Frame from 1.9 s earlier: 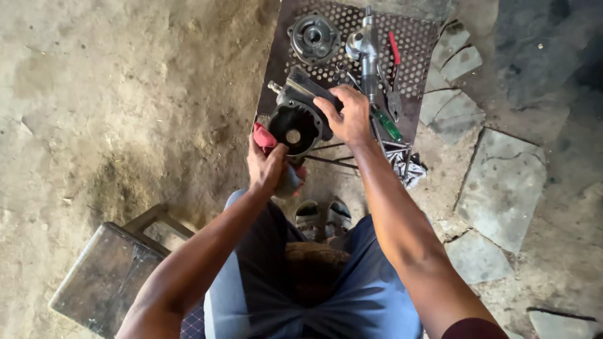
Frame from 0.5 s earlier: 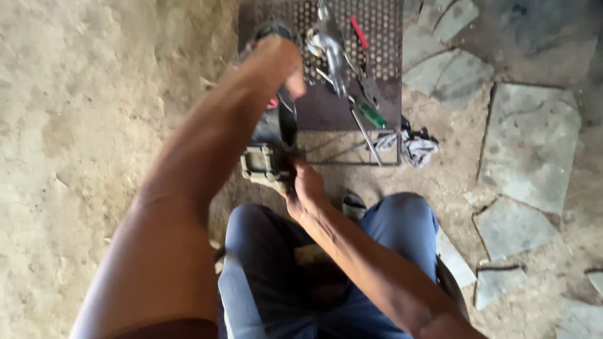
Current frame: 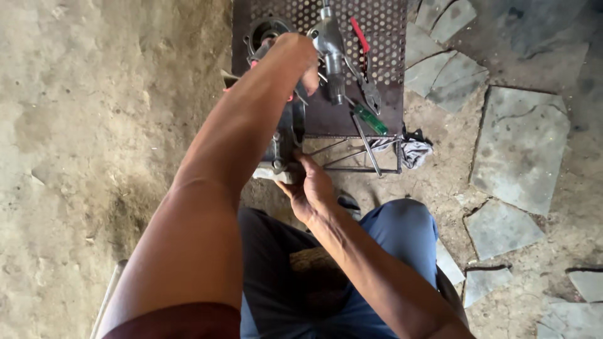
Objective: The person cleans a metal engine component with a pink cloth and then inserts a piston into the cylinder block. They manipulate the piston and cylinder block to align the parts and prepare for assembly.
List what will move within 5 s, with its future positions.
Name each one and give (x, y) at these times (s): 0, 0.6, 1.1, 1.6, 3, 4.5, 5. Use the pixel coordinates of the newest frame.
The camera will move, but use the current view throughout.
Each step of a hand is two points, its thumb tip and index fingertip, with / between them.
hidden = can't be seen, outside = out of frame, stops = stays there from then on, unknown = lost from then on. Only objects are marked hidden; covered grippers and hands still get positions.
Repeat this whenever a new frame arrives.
dark metal cylinder block housing: (285, 141) (277, 129) (249, 133) (275, 125) (264, 133) (266, 131) (265, 127)
pink and grey cloth: (256, 68) (291, 61) (329, 91) (380, 52) (381, 61) stops
left hand: (303, 87)/(296, 81) (292, 67)/(282, 63) (336, 90)/(345, 85) (248, 96)/(248, 90) (244, 116)/(255, 102) (279, 143)/(271, 126) (289, 146)/(275, 143)
right hand: (300, 150)/(291, 150) (310, 139)/(302, 144) (352, 113)/(347, 96) (368, 75)/(392, 47) (292, 105)/(295, 99) (280, 116)/(287, 109) (285, 115)/(285, 108)

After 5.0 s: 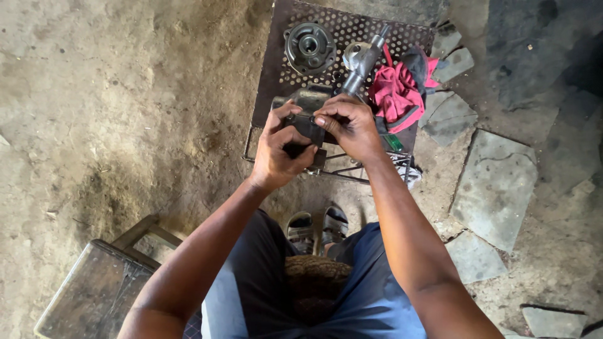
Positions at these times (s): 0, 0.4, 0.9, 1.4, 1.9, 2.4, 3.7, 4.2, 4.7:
left hand: (314, 150)/(303, 144) (310, 153)/(310, 142) (309, 151)/(310, 140) (313, 151)/(315, 139) (316, 152)/(317, 140) (315, 157)/(317, 144) (318, 151)/(313, 141) (319, 149)/(310, 139) (319, 151)/(308, 140)

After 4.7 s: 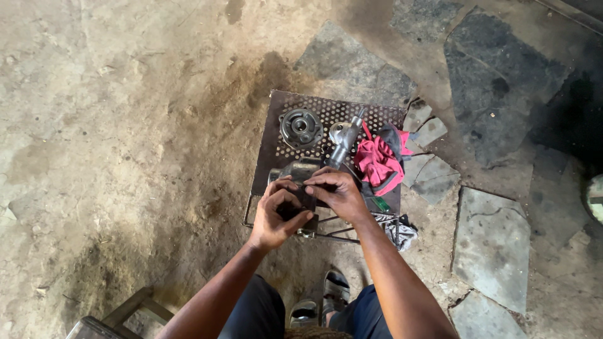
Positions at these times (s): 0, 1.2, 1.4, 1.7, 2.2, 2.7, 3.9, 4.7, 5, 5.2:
left hand: (308, 216)/(299, 206) (298, 218)/(290, 185) (270, 215)/(280, 175) (272, 188)/(277, 175) (275, 185)/(278, 180) (267, 187)/(272, 178) (279, 210)/(271, 205) (272, 210)/(276, 200) stops
right hand: (307, 190)/(307, 182) (306, 189)/(306, 179) (297, 207)/(302, 192) (292, 212)/(298, 200) (295, 218)/(293, 205) (299, 216)/(296, 204) (298, 216)/(298, 205) (296, 217)/(303, 201) stops

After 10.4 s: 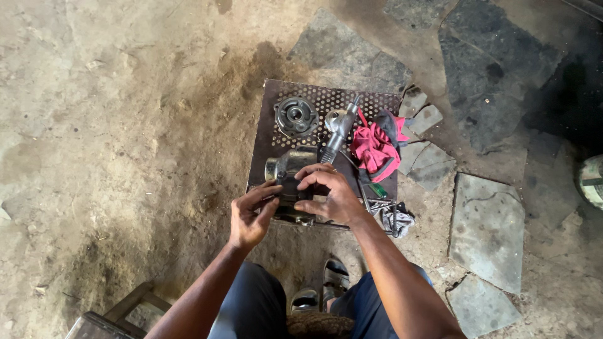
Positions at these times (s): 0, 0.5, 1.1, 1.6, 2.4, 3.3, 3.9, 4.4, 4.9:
right hand: (297, 208)/(300, 190) (298, 206)/(302, 191) (298, 204)/(300, 191) (300, 206)/(298, 192) (297, 206)/(301, 190) (298, 205)/(298, 192) (298, 207)/(298, 190) (295, 207)/(299, 192) (303, 195)/(301, 182)

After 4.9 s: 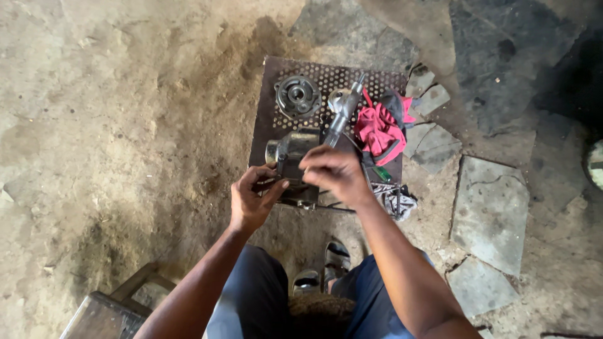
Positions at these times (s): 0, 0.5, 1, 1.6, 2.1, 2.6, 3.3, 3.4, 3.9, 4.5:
pink and grey cloth: (382, 128) (382, 128) (385, 122) (475, 117) (397, 63) (355, 78) (320, 90) stops
red-handled pliers: (367, 97) (367, 97) (367, 97) (367, 97) (367, 97) (367, 97) (377, 118) (377, 117) (390, 127) (392, 117)
right hand: (307, 177)/(305, 163) (368, 132)/(368, 124) (381, 141)/(385, 136) (491, 129)/(495, 124) (458, 39)/(456, 55) unknown

